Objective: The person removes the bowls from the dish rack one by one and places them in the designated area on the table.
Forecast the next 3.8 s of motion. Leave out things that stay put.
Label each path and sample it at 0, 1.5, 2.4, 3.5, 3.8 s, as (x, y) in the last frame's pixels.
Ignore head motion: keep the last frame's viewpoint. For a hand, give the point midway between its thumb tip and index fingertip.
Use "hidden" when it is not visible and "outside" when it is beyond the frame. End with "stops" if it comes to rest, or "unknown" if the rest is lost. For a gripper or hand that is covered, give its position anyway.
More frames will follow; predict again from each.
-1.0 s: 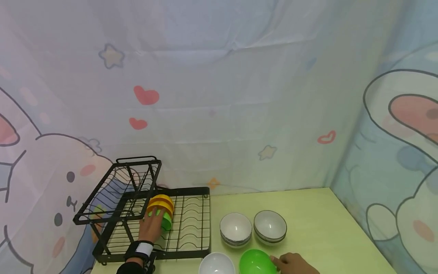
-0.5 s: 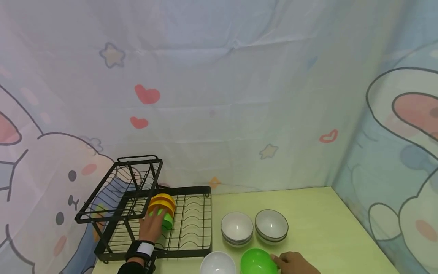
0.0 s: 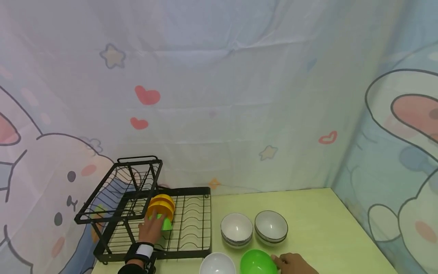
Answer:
green plastic bowl: (165, 223) (197, 227) (224, 247) (242, 250) (251, 248)
left hand: (173, 215) (197, 222) (222, 234) (240, 233) (231, 228)
right hand: (274, 254) (278, 246) (252, 241) (255, 237) (265, 237)

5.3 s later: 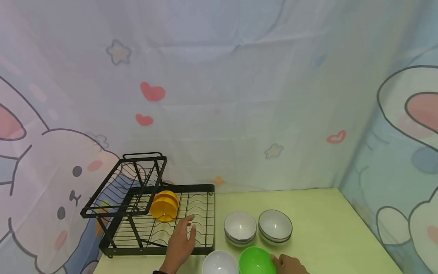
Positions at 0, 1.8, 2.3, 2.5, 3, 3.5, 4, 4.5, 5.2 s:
yellow plastic bowl: (164, 209) (167, 202) (167, 203) (166, 204) (171, 204) (186, 209) (210, 222) (235, 235) (246, 243)
left hand: (203, 214) (180, 202) (172, 205) (172, 204) (177, 203) (190, 208) (211, 217) (232, 228) (244, 233)
right hand: (277, 253) (285, 251) (285, 251) (285, 253) (283, 254) (282, 253) (274, 245) (258, 239) (257, 243)

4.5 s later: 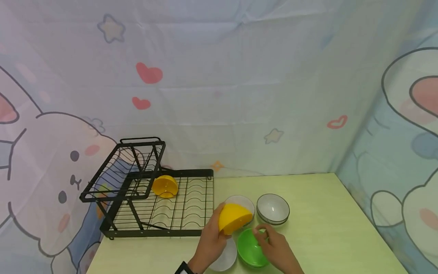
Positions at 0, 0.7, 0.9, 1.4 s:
yellow plastic bowl: (235, 218) (246, 226) (247, 227) (249, 229)
left hand: (231, 212) (242, 217) stops

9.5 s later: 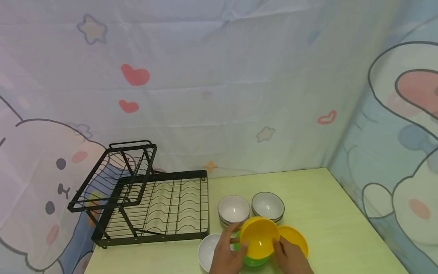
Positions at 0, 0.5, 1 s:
yellow plastic bowl: (259, 237) (286, 234) (288, 241)
left hand: (248, 223) (234, 215) (219, 207)
right hand: (276, 237) (301, 241) (305, 248)

